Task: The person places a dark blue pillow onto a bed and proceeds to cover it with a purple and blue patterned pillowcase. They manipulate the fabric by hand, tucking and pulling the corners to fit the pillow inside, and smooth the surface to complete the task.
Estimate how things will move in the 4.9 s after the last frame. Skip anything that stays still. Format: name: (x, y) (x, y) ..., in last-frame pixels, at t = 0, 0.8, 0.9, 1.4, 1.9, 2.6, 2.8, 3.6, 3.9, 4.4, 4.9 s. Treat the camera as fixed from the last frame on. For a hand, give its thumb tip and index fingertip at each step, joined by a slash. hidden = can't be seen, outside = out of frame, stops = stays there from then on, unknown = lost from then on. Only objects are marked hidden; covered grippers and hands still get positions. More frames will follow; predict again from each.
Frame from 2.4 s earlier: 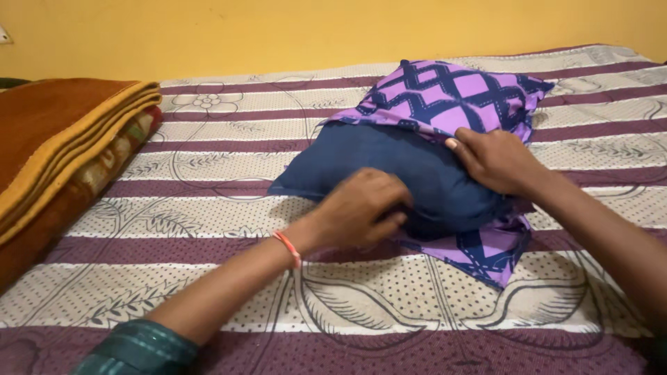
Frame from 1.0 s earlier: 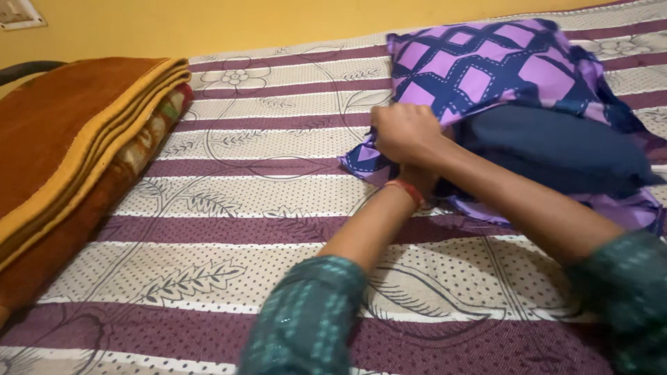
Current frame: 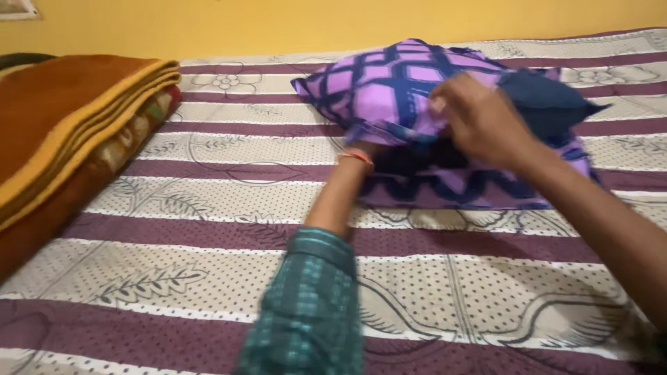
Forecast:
dark blue pillow: (511, 115) (382, 148) (391, 144) (417, 150) (427, 140) (423, 158) (420, 162) (448, 151) (441, 166) (443, 169) (418, 180)
purple and blue patterned pillowcase: (412, 94) (382, 91) (388, 87) (401, 93) (405, 83) (394, 97) (391, 97) (387, 100) (381, 113) (389, 113) (392, 110)
left hand: (389, 130)/(386, 121) (322, 169)/(281, 190) (332, 160)/(301, 202) (342, 205)/(343, 195) (387, 215)/(377, 218) (396, 248)/(373, 257) (394, 259)/(369, 267) (382, 291)/(377, 292) (343, 202)/(332, 183) (365, 156)/(366, 131) (324, 152)/(328, 128)
right hand: (447, 106)/(443, 99) (461, 164)/(478, 99) (472, 155)/(508, 110) (474, 230)/(475, 203) (404, 187)/(368, 163) (366, 194)/(344, 136) (365, 171)/(339, 131) (359, 150)/(359, 148) (363, 183)/(356, 169) (356, 208)/(339, 196) (391, 234)/(373, 229)

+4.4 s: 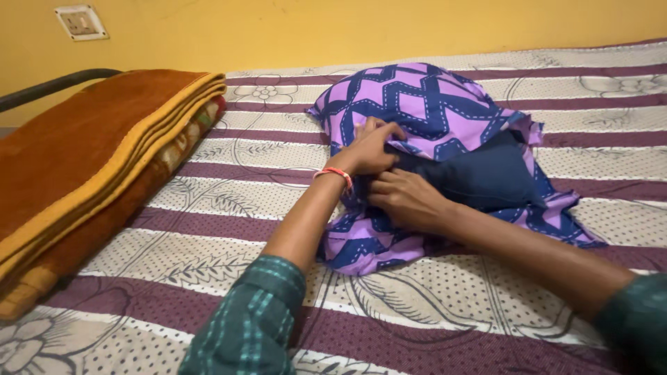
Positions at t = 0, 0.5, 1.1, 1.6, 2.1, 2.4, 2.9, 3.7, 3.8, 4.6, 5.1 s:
dark blue pillow: (474, 175) (450, 184) (429, 184) (424, 175) (403, 179) (392, 180) (438, 178) (453, 153) hidden hidden hidden
purple and blue patterned pillowcase: (422, 120) (424, 117) (414, 117) (411, 112) (415, 112) (427, 113) (426, 116) (435, 122) (434, 125) (422, 142) (419, 143)
left hand: (397, 160)/(398, 136) (356, 155)/(361, 132) (501, 181)/(503, 173) (536, 176)/(537, 165) (506, 150)/(501, 134) (492, 149)/(485, 138) (573, 219)/(559, 194) (394, 178)/(397, 170) (384, 145)/(384, 137) (377, 153)/(347, 160) (362, 158)/(352, 161)
right hand: (387, 209)/(371, 196) (422, 234)/(404, 228) (534, 207)/(542, 162) (552, 180)/(557, 175) (545, 195)/(553, 201) (556, 221)/(568, 225) (590, 167)/(575, 167) (563, 160)/(584, 132) (563, 146)/(576, 138) (523, 135)/(521, 147) (498, 122)/(498, 132)

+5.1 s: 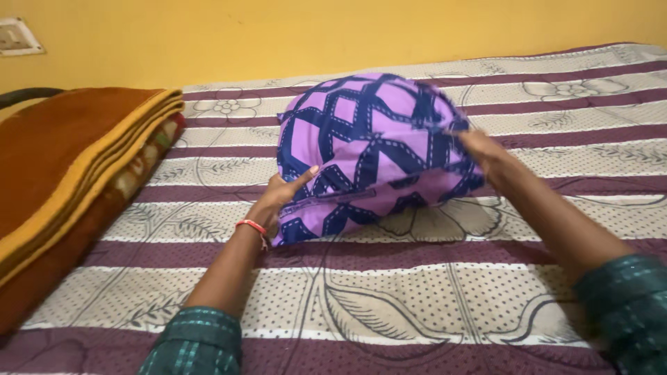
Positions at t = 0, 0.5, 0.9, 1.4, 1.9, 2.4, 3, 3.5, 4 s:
purple and blue patterned pillowcase: (373, 151) (387, 137) (359, 175) (354, 181) (341, 169) (315, 142) (332, 163) (321, 135) (307, 105)
left hand: (319, 170)/(310, 172) (388, 200)/(383, 204) (205, 262)/(208, 268) (269, 132)/(249, 134) (265, 141)/(240, 151) (234, 130)/(222, 157) (261, 156)/(247, 166) (266, 154)/(254, 160) (242, 123)/(236, 129)

